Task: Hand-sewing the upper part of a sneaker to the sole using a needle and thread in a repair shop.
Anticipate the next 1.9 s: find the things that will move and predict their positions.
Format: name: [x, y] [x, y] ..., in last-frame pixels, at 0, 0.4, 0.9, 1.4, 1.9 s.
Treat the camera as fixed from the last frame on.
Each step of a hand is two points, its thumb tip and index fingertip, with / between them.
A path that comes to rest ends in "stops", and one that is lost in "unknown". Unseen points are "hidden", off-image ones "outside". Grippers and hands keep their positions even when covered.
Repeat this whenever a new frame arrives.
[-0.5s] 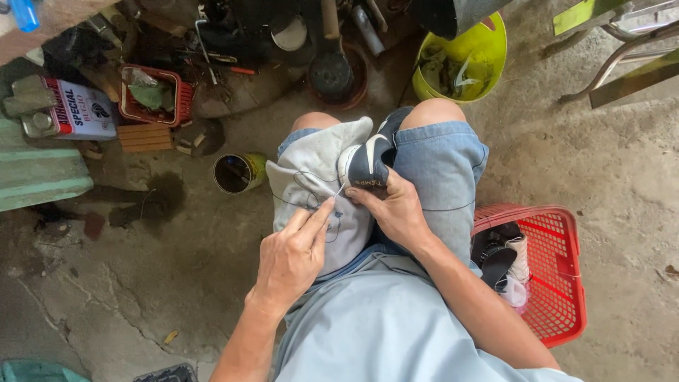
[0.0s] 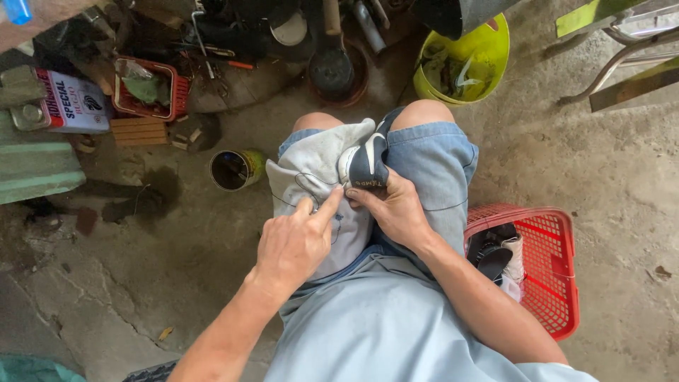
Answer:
black and white sneaker: [369, 159] [365, 158] [365, 156] [363, 174] [363, 175]
sewing awl needle: [342, 189] [344, 181] [347, 176] [323, 206] [306, 199]
left hand: [322, 218]/[340, 194] [323, 209]/[342, 187] [330, 202]/[348, 181] [318, 221]/[320, 204] [295, 216]/[300, 200]
right hand: [354, 192]/[352, 179] [349, 187]/[348, 176] [349, 184]/[350, 174] [395, 201]/[389, 194] [420, 206]/[412, 200]

